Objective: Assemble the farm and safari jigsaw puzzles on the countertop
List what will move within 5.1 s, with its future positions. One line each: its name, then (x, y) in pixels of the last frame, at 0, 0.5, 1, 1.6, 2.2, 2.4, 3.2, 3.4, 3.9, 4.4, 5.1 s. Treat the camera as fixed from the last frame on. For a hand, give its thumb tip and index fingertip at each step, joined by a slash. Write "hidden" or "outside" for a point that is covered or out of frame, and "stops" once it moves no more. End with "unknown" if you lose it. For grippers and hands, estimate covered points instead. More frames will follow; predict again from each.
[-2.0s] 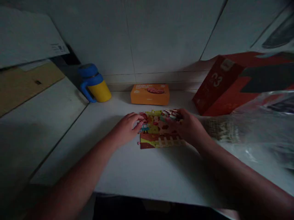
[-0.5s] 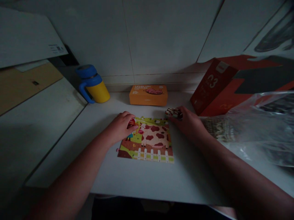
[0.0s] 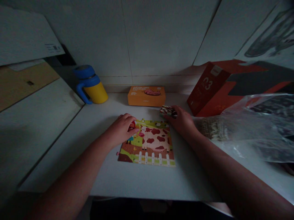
orange cardboard puzzle box: (147, 97) (147, 97) (147, 97) (151, 93) (149, 97) (147, 100) (150, 104) (150, 104) (152, 102) stops
stack of jigsaw pieces: (168, 111) (168, 112) (168, 111) (168, 111) (161, 109) (156, 99) (158, 101) (158, 104) (162, 102) stops
left hand: (137, 129)/(137, 122) (135, 119)/(133, 113) (130, 105)/(127, 102) (137, 69)/(129, 66) (137, 99)/(138, 97) (135, 91)/(133, 88) (143, 96)/(135, 96) (143, 97)/(136, 96) (142, 95)/(142, 96) (132, 132)/(129, 123) (133, 126)/(127, 122)
right hand: (166, 115)/(169, 110) (165, 116)/(169, 114) (166, 115)/(169, 114) (166, 115)/(169, 114) (160, 114)/(161, 110) (156, 104)/(159, 99) (158, 101)/(164, 96) (158, 100)/(165, 93) (166, 102)/(169, 105) (166, 131)/(167, 124) (166, 129)/(164, 125)

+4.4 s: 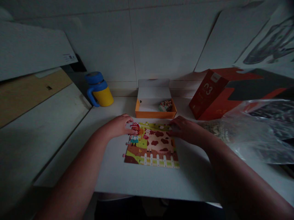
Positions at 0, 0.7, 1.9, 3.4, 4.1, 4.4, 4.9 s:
stack of green jigsaw pieces: hidden hidden (165, 126) (162, 122) (160, 121) stops
red barn jigsaw piece: (135, 126) (135, 125) (134, 123) (146, 123) (150, 125) (151, 124) hidden
left hand: (137, 133)/(134, 125) (138, 127)/(132, 124) (139, 127)/(136, 125) (145, 120)/(146, 120) (148, 122)/(150, 120) (151, 123)/(151, 120) (155, 127)/(155, 123)
right hand: (170, 133)/(170, 126) (169, 131)/(167, 128) (167, 128)/(167, 127) (163, 124)/(162, 125) (162, 124)/(164, 121) (163, 123)/(166, 119) (161, 125)/(164, 122)

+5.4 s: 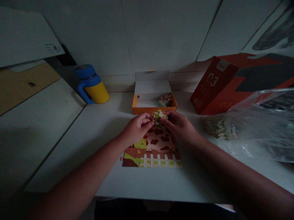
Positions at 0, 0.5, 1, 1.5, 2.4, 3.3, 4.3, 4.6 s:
stack of green jigsaw pieces: (158, 117) (159, 121) (155, 123) (155, 122) (158, 123) (168, 110) (167, 119) (166, 120)
left hand: (154, 123)/(153, 121) (146, 128)/(142, 120) (146, 130)/(142, 122) (143, 120)/(143, 118) (151, 127)/(151, 121) (152, 121)/(148, 116) (149, 121)/(150, 121) (147, 123)/(147, 126)
right hand: (161, 118)/(161, 119) (161, 125)/(162, 126) (160, 127)/(160, 128) (160, 127)/(159, 127) (161, 125)/(161, 125) (166, 114)/(170, 117) (166, 121)/(165, 118) (166, 123)/(165, 120)

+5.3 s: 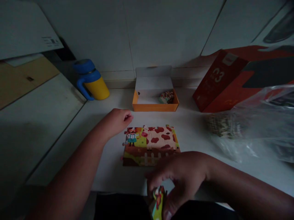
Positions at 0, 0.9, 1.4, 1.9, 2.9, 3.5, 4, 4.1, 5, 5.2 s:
farm jigsaw puzzle with cow: (152, 145) (152, 136) (153, 138) stops
stack of green jigsaw pieces: (158, 203) (150, 155) (149, 140) (144, 147) (156, 122) (157, 125) stops
left hand: (132, 118)/(130, 122) (136, 134)/(132, 122) (137, 124)/(136, 125) (135, 126)/(135, 124) (147, 126)/(153, 121) (139, 117)/(142, 116) (151, 130)/(153, 128) stops
right hand: outside/(159, 218) (154, 166)/(150, 158) (151, 145)/(143, 129) (148, 154)/(137, 137) (162, 125)/(159, 120) (159, 130)/(159, 125) (159, 131)/(155, 119) (161, 129)/(154, 121) (166, 125)/(165, 126) (168, 123)/(167, 124)

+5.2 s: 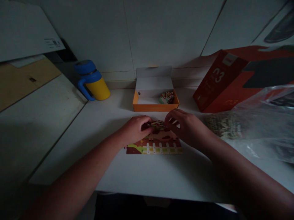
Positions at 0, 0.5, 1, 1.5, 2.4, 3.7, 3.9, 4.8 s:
stack of green jigsaw pieces: (156, 125) (156, 124) (157, 124) (156, 125) (157, 125) (155, 125) (157, 120) (162, 117)
left hand: (152, 129)/(152, 127) (151, 127)/(151, 125) (151, 127)/(153, 125) (151, 128)/(152, 125) (151, 128)/(153, 125) (151, 131)/(156, 120) (144, 122)/(147, 117) (146, 126)/(145, 121)
right hand: (168, 123)/(168, 124) (169, 121)/(168, 121) (170, 119)/(167, 120) (172, 116)/(169, 117) (168, 122)/(164, 122) (160, 128)/(157, 125) (162, 124)/(159, 121) (165, 124)/(163, 122)

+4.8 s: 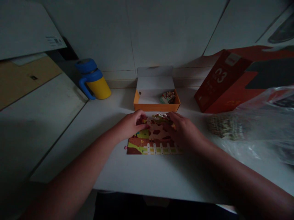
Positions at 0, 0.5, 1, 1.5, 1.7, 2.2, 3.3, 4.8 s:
stack of green jigsaw pieces: (162, 117) (155, 127) (156, 125) (160, 120) (161, 120) (166, 115) (170, 113) (162, 121)
left hand: (146, 126)/(145, 121) (145, 118)/(152, 112) (152, 123)/(158, 115) (153, 125)/(154, 124) (154, 127)/(157, 125) (155, 136)/(153, 122) (157, 135)/(154, 121) (154, 133)/(154, 125)
right hand: (165, 124)/(164, 122) (163, 130)/(157, 127) (164, 130)/(157, 125) (164, 126)/(165, 123) (164, 126)/(164, 122) (170, 121)/(169, 121) (170, 117)/(173, 118) (165, 127)/(165, 123)

